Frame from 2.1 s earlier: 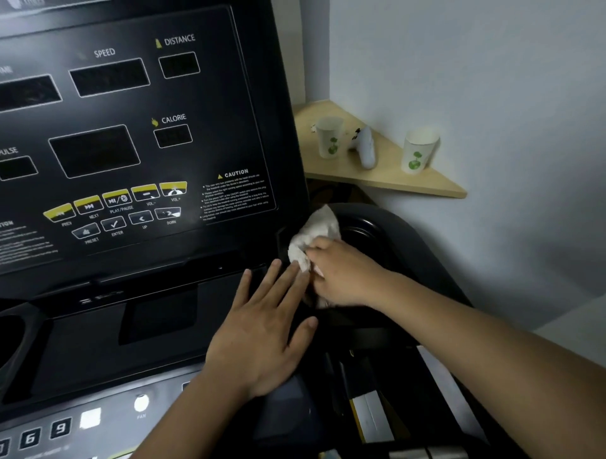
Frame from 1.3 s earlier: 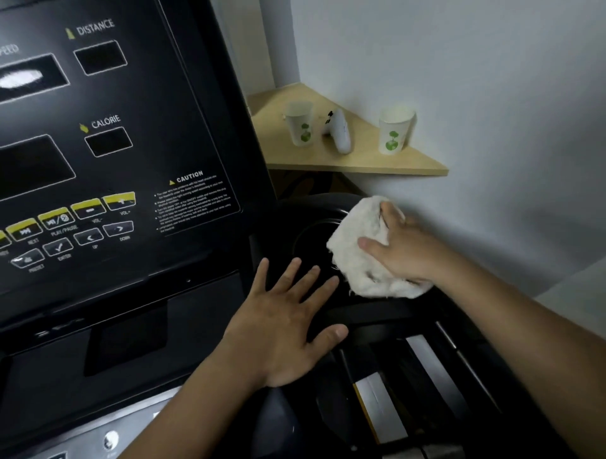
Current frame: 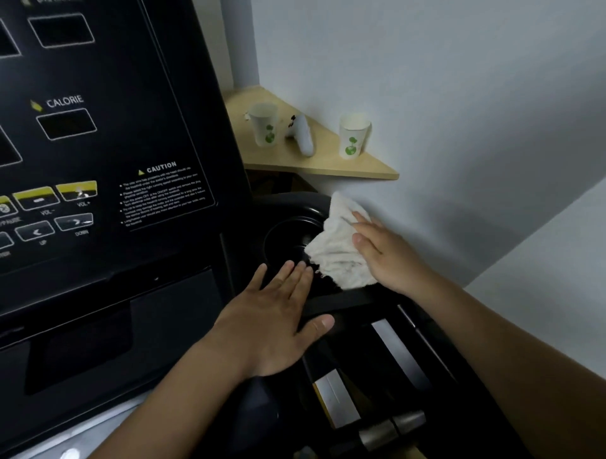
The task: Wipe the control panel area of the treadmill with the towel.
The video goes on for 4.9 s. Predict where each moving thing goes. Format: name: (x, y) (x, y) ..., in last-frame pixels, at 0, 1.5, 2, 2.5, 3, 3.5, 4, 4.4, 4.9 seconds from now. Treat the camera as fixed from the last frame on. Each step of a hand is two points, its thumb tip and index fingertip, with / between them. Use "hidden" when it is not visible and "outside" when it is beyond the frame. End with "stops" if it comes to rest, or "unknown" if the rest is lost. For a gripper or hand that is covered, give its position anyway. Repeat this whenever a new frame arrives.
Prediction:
white towel: (341, 244) (338, 226) (354, 243) (365, 255) (362, 252) (370, 258) (372, 258) (322, 222) (259, 236)
left hand: (328, 320)/(313, 264) (359, 280)/(341, 270) (361, 280)/(343, 256) (359, 283)/(349, 258) (359, 281)/(335, 273) (363, 281)/(345, 253) (366, 281)/(350, 248) (363, 285)/(343, 252) (356, 287)/(331, 263)
right hand: (355, 234)/(345, 219) (343, 228)/(351, 205) (368, 230)/(364, 210) (374, 245)/(371, 218) (369, 252)/(365, 217) (372, 248)/(368, 218) (371, 258)/(375, 219) (319, 220)/(313, 177) (234, 226)/(210, 186)

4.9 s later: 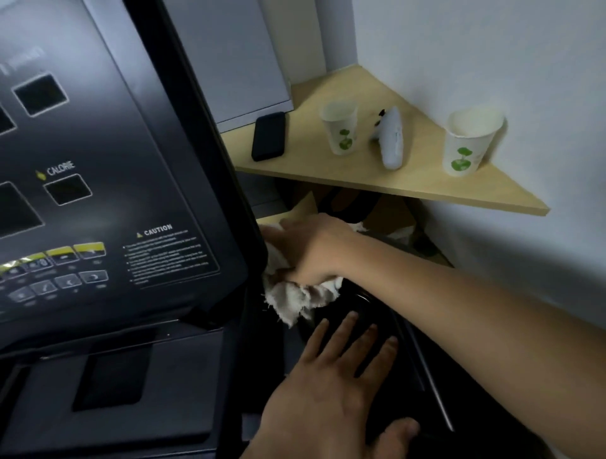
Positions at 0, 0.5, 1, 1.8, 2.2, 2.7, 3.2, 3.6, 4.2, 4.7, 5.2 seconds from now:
white towel: (298, 286) (378, 276) (393, 239) (389, 271) (349, 265) (304, 280) (294, 270) (302, 261) (313, 267) (361, 263) (454, 368)
left hand: (405, 414)/(384, 346) (396, 420)/(382, 350) (395, 418)/(387, 344) (404, 399)/(378, 349) (402, 408)/(377, 359) (405, 402)/(373, 352) (378, 388)/(358, 341) (387, 397)/(366, 360) (370, 362)/(341, 310) (374, 365)/(343, 308) (397, 389)/(362, 319)
right hand: (268, 272)/(250, 220) (374, 283)/(389, 227) (408, 235)/(404, 261) (381, 292)/(406, 232) (337, 261)/(339, 210) (268, 277)/(258, 232) (293, 282)/(279, 230) (276, 233)/(294, 248) (302, 258)/(303, 224) (368, 294)/(382, 229) (463, 381)/(464, 385)

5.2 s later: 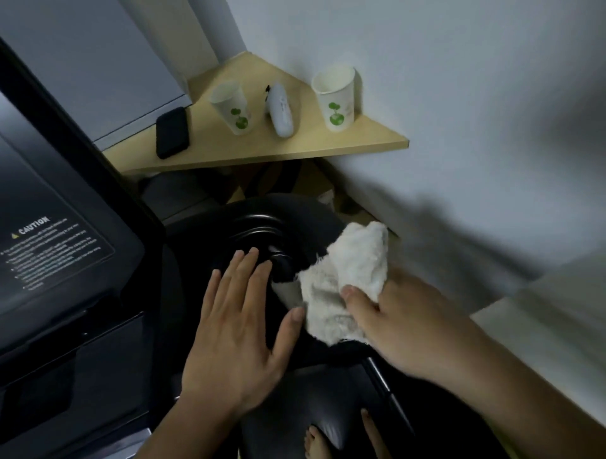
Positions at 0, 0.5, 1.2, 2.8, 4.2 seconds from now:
white towel: (346, 279) (324, 247) (379, 290) (187, 377) (303, 332)
left hand: (297, 305)/(269, 264) (322, 317)/(328, 278) (378, 332)/(365, 309) (144, 456)/(163, 407) (325, 390)/(298, 314)
right hand: (349, 284)/(360, 292) (307, 277)/(331, 218) (427, 313)/(398, 294) (206, 406)/(182, 335) (373, 361)/(330, 314)

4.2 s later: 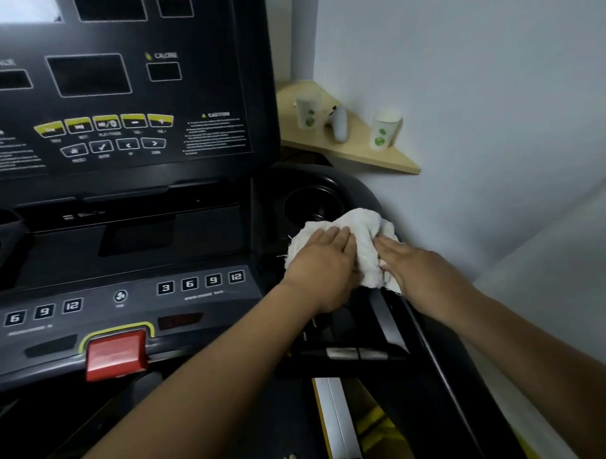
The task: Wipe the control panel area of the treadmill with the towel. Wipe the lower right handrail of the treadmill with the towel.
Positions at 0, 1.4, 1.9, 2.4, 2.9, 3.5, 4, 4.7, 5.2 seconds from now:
white towel: (350, 241) (411, 268) (417, 334) (273, 296) (256, 285) (399, 331) (413, 328) (397, 299) (414, 309)
left hand: (361, 272)/(352, 229) (444, 276)/(425, 252) (378, 383)/(376, 353) (246, 335)/(270, 284) (253, 320)/(268, 287) (432, 384)/(398, 320) (479, 392)/(432, 324) (447, 306)/(435, 277) (464, 315)/(453, 295)
right hand: (388, 270)/(369, 236) (433, 277)/(419, 283) (416, 376)/(398, 335) (254, 354)/(282, 288) (256, 332)/(272, 284) (451, 336)/(439, 325) (438, 317)/(431, 301) (442, 301)/(428, 312) (457, 327)/(439, 338)

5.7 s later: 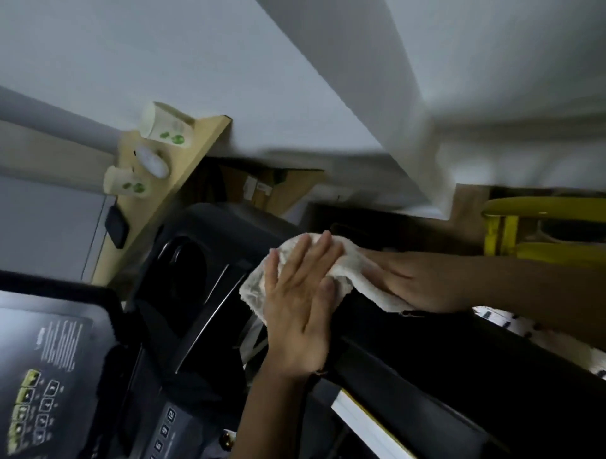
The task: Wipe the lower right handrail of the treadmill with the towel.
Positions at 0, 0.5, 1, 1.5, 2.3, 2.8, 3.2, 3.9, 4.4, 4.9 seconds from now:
white towel: (317, 270) (303, 255) (300, 260) (302, 261) (293, 257) (372, 310) (332, 283) (368, 323) (350, 333) (322, 290)
left hand: (322, 272)/(338, 243) (283, 257)/(304, 240) (276, 239)/(294, 226) (277, 222)/(288, 221) (293, 223)/(300, 215) (384, 314)/(359, 263) (335, 270)/(324, 236) (392, 327)/(362, 257) (349, 338)/(335, 271) (317, 284)/(300, 245)
right hand: (354, 265)/(342, 251) (284, 224)/(278, 245) (278, 251)/(277, 223) (326, 245)/(316, 234) (323, 251)/(310, 237) (400, 307)/(380, 300) (350, 257)/(328, 248) (431, 324)/(418, 314) (348, 331)/(336, 291) (327, 276)/(325, 266)

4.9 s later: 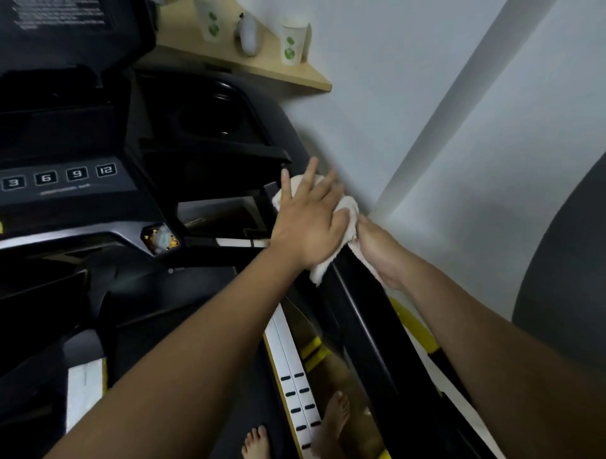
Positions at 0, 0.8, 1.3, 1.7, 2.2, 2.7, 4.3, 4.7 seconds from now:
white towel: (322, 218) (313, 212) (328, 253) (330, 298) (339, 322) (342, 333) (350, 264) (357, 260)
left hand: (344, 205)/(339, 183) (321, 215)/(301, 186) (316, 288)/(292, 266) (328, 314)/(311, 288) (328, 350)/(300, 312) (351, 326)/(332, 284) (379, 262)/(359, 234) (384, 255)/(366, 226)
right hand: (344, 210)/(329, 211) (327, 213)/(321, 207) (339, 291)/(321, 254) (338, 326)/(351, 298) (382, 361)/(366, 340) (375, 348)/(358, 302) (362, 276)/(348, 260) (375, 236)/(352, 229)

